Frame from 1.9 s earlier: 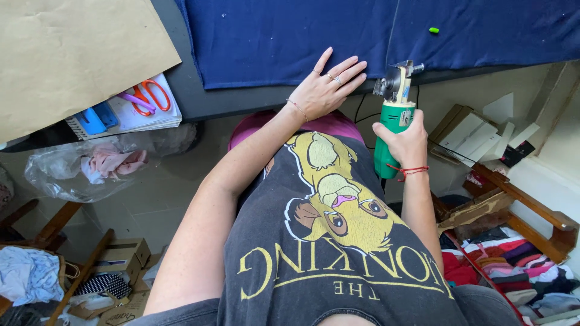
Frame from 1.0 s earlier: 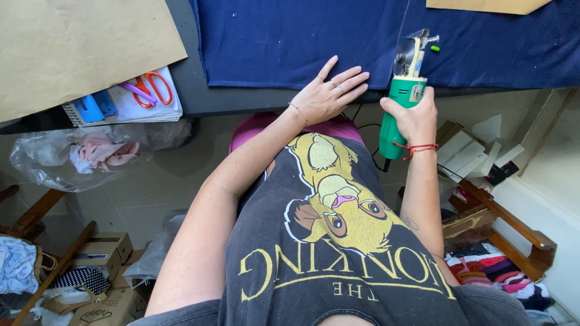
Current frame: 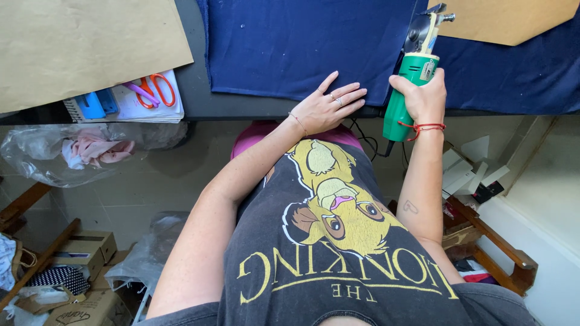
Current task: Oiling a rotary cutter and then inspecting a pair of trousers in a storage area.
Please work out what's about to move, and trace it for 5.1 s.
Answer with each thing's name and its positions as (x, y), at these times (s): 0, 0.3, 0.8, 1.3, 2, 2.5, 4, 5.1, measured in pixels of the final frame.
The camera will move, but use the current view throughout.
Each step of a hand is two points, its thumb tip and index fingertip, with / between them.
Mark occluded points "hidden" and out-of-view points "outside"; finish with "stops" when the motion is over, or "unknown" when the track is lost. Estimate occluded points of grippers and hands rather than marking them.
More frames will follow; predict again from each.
green electric rotary cutter: (415, 72) (414, 80) (478, 123) (531, 75) stops
left hand: (345, 113)/(366, 101) (345, 115)/(367, 101) (286, 73)/(284, 79) (249, 68)/(246, 84) (246, 68)/(245, 84) stops
right hand: (390, 78)/(422, 74) (389, 90)/(419, 83) (450, 127)/(473, 120) (520, 81)/(502, 77) stops

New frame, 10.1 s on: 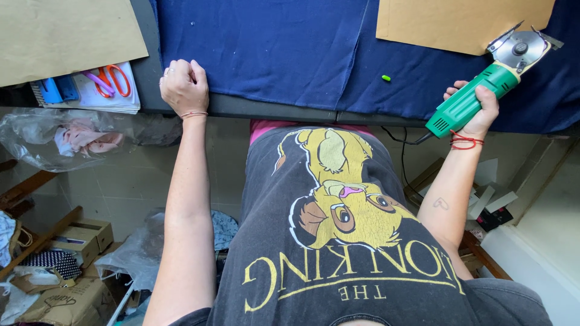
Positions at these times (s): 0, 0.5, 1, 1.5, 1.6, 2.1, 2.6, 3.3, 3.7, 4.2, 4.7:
green electric rotary cutter: (490, 82) (490, 82) (489, 83) (489, 83) (489, 83) (491, 82) (480, 73) (397, 95) (295, 182) hidden hidden
left hand: (191, 64)/(191, 79) (191, 64)/(191, 79) (191, 64)/(191, 79) (191, 64)/(191, 79) (191, 64)/(191, 79) (192, 63)/(192, 79) (188, 64)/(185, 78) (182, 80)/(181, 93) (194, 183)/(197, 179) (189, 258)/(194, 256) (145, 275)/(150, 273)
right hand: (479, 89)/(467, 83) (479, 90)/(465, 84) (479, 90)/(464, 84) (478, 90)/(464, 84) (478, 90)/(468, 82) (479, 90)/(471, 81) (452, 69)/(503, 61) (409, 73)/(429, 46) (177, 175)/(167, 173) (91, 223)/(71, 220) outside

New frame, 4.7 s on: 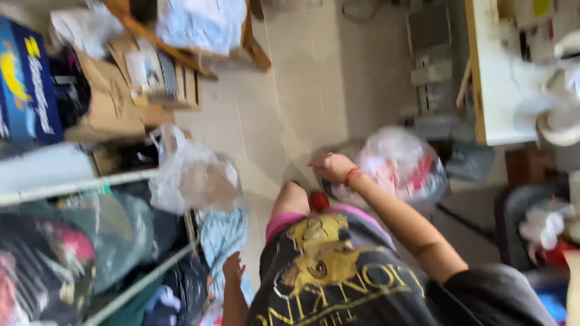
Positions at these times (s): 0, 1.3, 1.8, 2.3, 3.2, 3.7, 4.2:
left hand: (239, 251)/(239, 253) outside outside outside outside outside outside
right hand: (314, 168)/(314, 166) outside unknown

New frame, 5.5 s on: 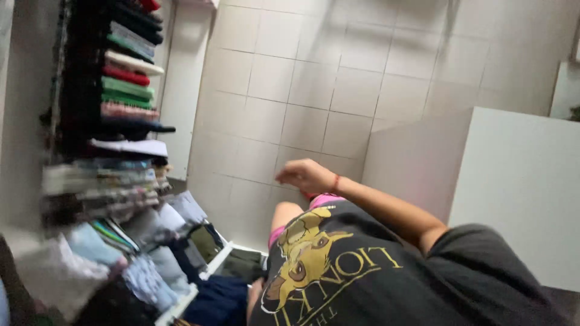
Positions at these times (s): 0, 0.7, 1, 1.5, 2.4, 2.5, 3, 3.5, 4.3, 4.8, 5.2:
left hand: (269, 273)/(271, 278) outside outside unknown
right hand: (288, 182)/(280, 182) outside outside outside outside outside outside outside outside outside outside

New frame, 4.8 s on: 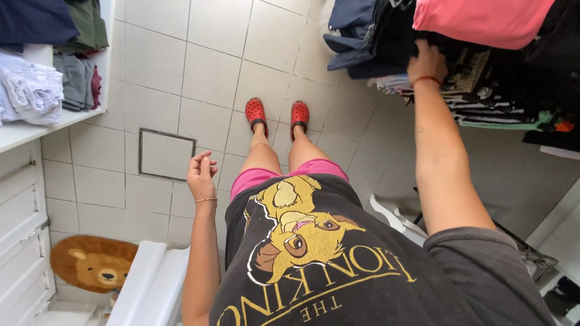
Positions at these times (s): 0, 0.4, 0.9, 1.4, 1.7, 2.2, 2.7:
navy short trousers on a black hanger: (391, 43) (399, 52) (392, 66) (415, 120) (444, 143) (461, 157) (463, 151)
left hand: (205, 158)/(209, 154) (236, 153)/(241, 150) (240, 150)/(247, 147) (267, 135)/(272, 131) (324, 135)/(331, 128) (372, 106)/(367, 86) (377, 125)/(380, 125)
right hand: (413, 57)/(415, 43) (422, 58)/(435, 54) (417, 64)/(427, 65) (447, 143)/(455, 128) (501, 203)/(519, 187) unknown

